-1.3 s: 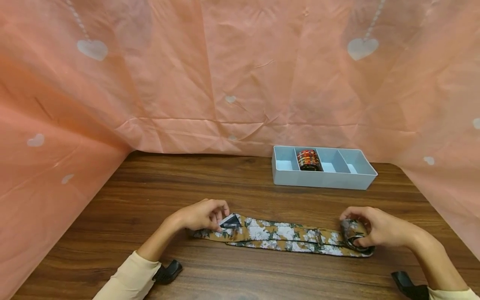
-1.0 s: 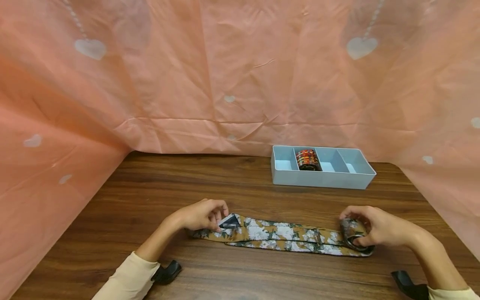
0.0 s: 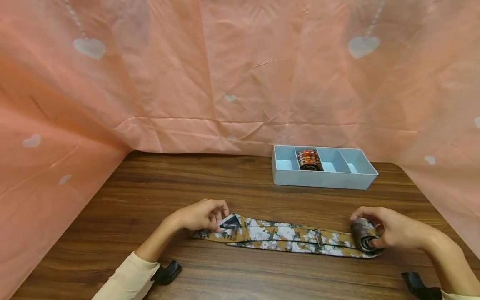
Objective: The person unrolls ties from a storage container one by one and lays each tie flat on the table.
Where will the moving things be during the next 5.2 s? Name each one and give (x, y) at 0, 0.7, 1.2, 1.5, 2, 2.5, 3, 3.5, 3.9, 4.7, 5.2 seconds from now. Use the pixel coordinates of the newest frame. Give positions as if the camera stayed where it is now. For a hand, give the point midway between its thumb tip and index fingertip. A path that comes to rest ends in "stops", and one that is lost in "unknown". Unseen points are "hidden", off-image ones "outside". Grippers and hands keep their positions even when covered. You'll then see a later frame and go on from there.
mustard floral tie: (283, 237) (284, 237) (284, 237) (280, 236) (259, 221) (237, 207) (225, 207) stops
left hand: (229, 224) (229, 225) (228, 225) (223, 223) (202, 205) (180, 190) (172, 194) (172, 200) stops
right hand: (364, 234) (366, 236) (367, 236) (364, 233) (343, 213) (314, 201) (299, 204) (297, 207) (297, 207) (301, 206) (305, 205)

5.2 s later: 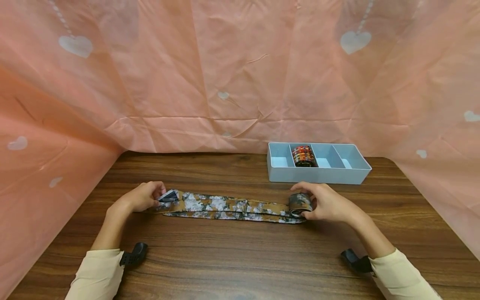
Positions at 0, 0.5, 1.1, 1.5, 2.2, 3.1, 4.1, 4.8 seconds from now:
mustard floral tie: (223, 208) (226, 208) (227, 208) (228, 208) (230, 208) (234, 208) stops
right hand: (300, 203) (305, 205) (304, 207) (301, 207) (308, 207) (319, 204) (319, 210) (321, 209)

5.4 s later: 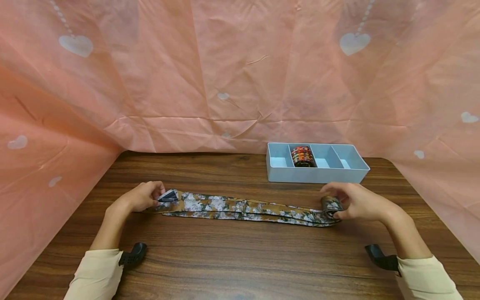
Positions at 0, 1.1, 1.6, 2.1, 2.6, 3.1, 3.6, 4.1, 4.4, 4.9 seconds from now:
mustard floral tie: (240, 209) (244, 210) (245, 210) (247, 210) (248, 210) (250, 210) (251, 210) (253, 210) stops
right hand: (331, 206) (339, 212) (334, 215) (334, 211) (338, 208) (343, 204) (349, 205) (351, 212) (350, 214) (359, 208)

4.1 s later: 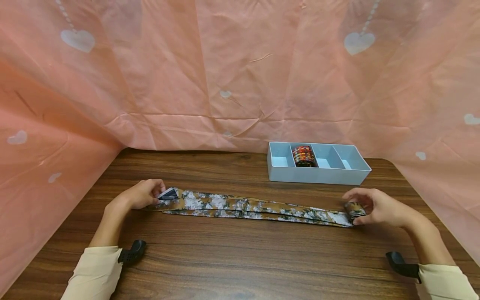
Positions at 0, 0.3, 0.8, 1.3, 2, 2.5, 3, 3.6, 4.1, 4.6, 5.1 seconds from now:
mustard floral tie: (253, 209) (254, 209) (256, 209) (258, 209) (260, 209) stops
left hand: (166, 199) (166, 199) (166, 199) (166, 199) (166, 199) (166, 199) (165, 198) (168, 194) (173, 187) (180, 182) (187, 183)
right hand: (352, 212) (350, 214) (360, 209) (367, 211) (380, 206) (389, 210) (398, 209) (375, 197) (362, 205) (357, 207) (356, 207)

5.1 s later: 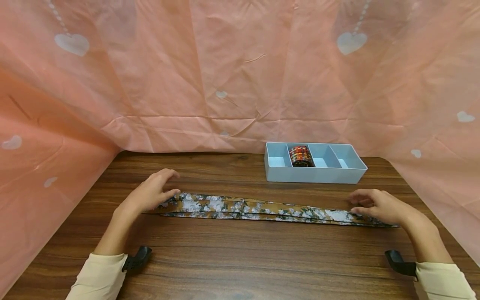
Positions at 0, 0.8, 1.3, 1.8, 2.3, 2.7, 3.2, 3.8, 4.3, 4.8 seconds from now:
left hand: (184, 185) (198, 180) (208, 177) (219, 174) (233, 172) (244, 171) (252, 170) (266, 170) (271, 172) (281, 170)

